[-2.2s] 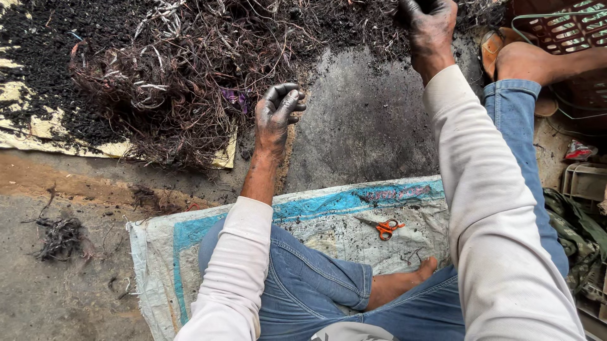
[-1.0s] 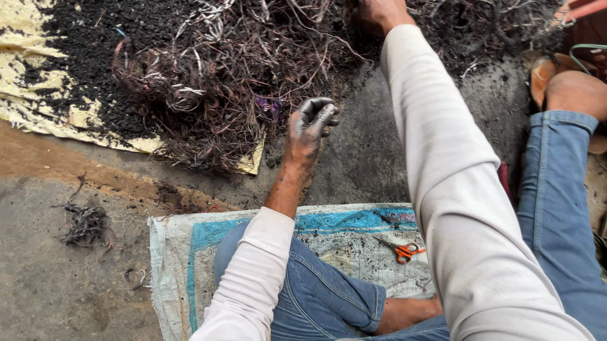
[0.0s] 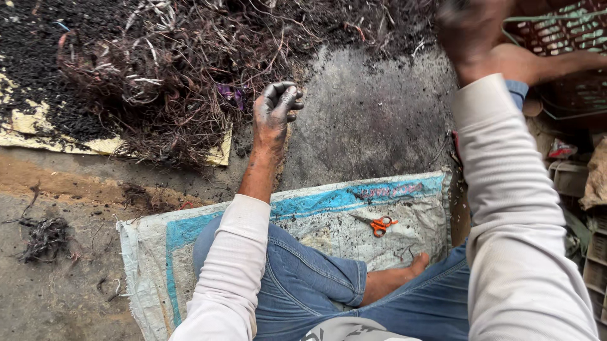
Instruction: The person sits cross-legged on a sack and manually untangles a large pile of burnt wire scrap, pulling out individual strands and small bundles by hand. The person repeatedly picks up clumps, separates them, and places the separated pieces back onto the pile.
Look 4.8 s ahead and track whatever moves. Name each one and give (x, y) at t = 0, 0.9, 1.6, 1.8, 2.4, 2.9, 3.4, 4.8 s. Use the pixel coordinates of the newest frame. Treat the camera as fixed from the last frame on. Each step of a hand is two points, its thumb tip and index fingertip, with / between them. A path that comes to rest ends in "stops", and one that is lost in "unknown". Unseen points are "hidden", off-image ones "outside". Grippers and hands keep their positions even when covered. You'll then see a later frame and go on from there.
small loose tangle of thin wire strands: hidden (364, 98) (359, 97) (357, 89) (359, 123) (348, 116) (380, 119) (350, 113)
left hand: (293, 91)/(296, 88) (305, 93)/(307, 91) (300, 84)/(302, 82) (299, 81)/(301, 80) (305, 95)/(307, 88) (323, 136)/(322, 99) (316, 108)/(322, 101) (243, 83)/(235, 71)

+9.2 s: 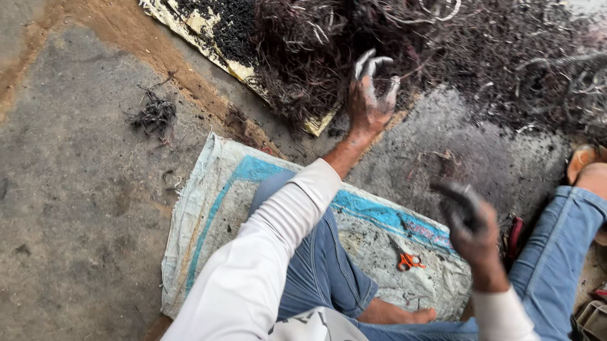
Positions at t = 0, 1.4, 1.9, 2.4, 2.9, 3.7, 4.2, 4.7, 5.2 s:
small loose tangle of thin wire strands: (438, 166) (438, 166) (438, 166) (438, 166) (438, 166) (440, 158) (528, 190) (521, 187) (544, 191)
large clump of burnt wire: (403, 27) (438, 6) (406, 79) (406, 79) (406, 79) (406, 79) (406, 79) (395, 65) (424, 49)
left hand: (395, 77)/(386, 63) outside unknown
right hand: (444, 199)/(438, 183) (458, 249)/(462, 236) (465, 253)/(469, 242) (461, 252)/(465, 238) (450, 229)/(462, 214) (456, 174)/(468, 155) (571, 193)/(590, 179) (493, 191)/(512, 179) (439, 81)/(440, 79)

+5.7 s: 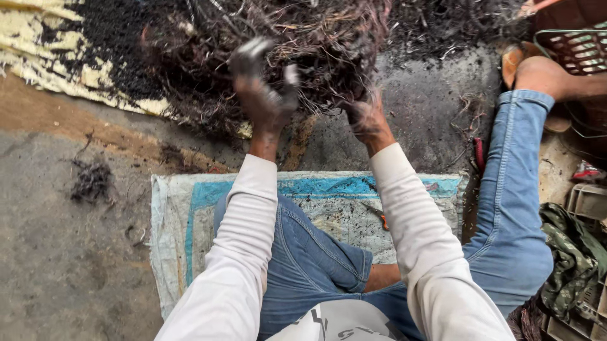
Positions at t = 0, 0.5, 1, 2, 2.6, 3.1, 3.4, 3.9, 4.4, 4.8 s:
large clump of burnt wire: (313, 52) (316, 64) (319, 71) (323, 94) (322, 95) (321, 83) (317, 89) (320, 96) stops
thin bundle of copper wire strands: hidden (347, 66) (347, 66) (365, 105) (365, 107) (351, 107) (370, 115) (431, 124) (407, 139) (403, 129)
left hand: (292, 67)/(272, 46) (327, 98)/(320, 65) (318, 69)/(318, 69) (339, 107)/(340, 84) (346, 103)/(346, 95) (335, 108)/(319, 62) (336, 106)/(332, 92) (376, 127)/(373, 108) (394, 148)/(395, 142) (379, 141)/(387, 134)
right hand: (340, 90)/(339, 72) (389, 96)/(392, 80) (380, 78)/(379, 74) (395, 116)/(386, 119) (376, 125)/(397, 98) (373, 110)/(371, 105) (398, 117)/(396, 120) (423, 138)/(424, 135) (431, 122)/(435, 110) (428, 112)/(427, 108)

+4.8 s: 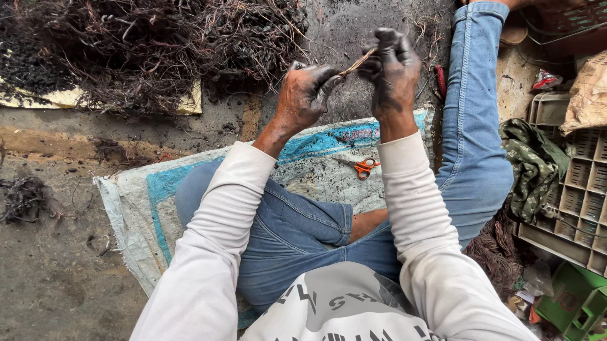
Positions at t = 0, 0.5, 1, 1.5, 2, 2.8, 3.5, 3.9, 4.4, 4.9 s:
left hand: (333, 85)/(340, 75) (334, 80)/(339, 72) (330, 83)/(335, 76) (330, 80)/(336, 73) (330, 82)/(334, 79) (329, 86)/(327, 83) (327, 78)/(327, 78) (326, 85)/(326, 83) (326, 95)/(329, 87) (329, 88)/(331, 88)
right hand: (379, 41)/(377, 37) (370, 44)/(380, 25) (363, 43)/(361, 47) (372, 53)/(358, 55) (360, 50)/(351, 52) (368, 49)/(369, 33) (365, 52)/(365, 40) (367, 50)/(365, 44) (368, 51)/(367, 48) (395, 35)/(379, 36)

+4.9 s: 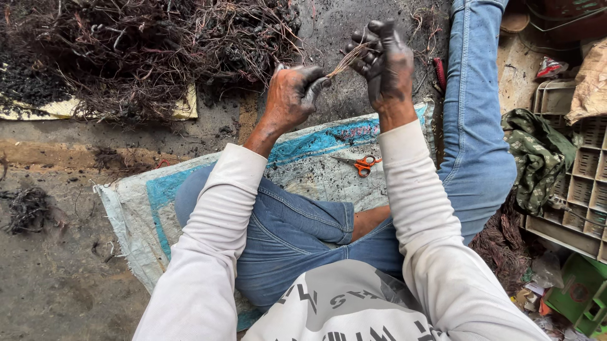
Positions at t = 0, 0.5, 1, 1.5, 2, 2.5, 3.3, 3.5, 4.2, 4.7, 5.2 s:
thin bundle of copper wire strands: (346, 62) (344, 64) (340, 65) (330, 80) (355, 76) (362, 97) hidden hidden (376, 73) (372, 57) (356, 62)
left hand: (323, 84)/(325, 84) (323, 85)/(321, 84) (320, 86)/(320, 84) (331, 86)/(324, 86) (345, 90)/(346, 89) (372, 90)/(368, 75) (371, 132)/(362, 113) (381, 122)/(372, 97) (380, 75)/(372, 73) (379, 60)/(378, 42) (358, 41)/(348, 38)
right hand: (387, 26)/(372, 28) (368, 48)/(369, 45) (385, 33)/(379, 39) (337, 82)/(338, 67) (365, 66)/(379, 52) (501, 128)/(519, 99) outside outside (403, 92)/(399, 71) (372, 68)/(369, 64) (364, 63)/(363, 64)

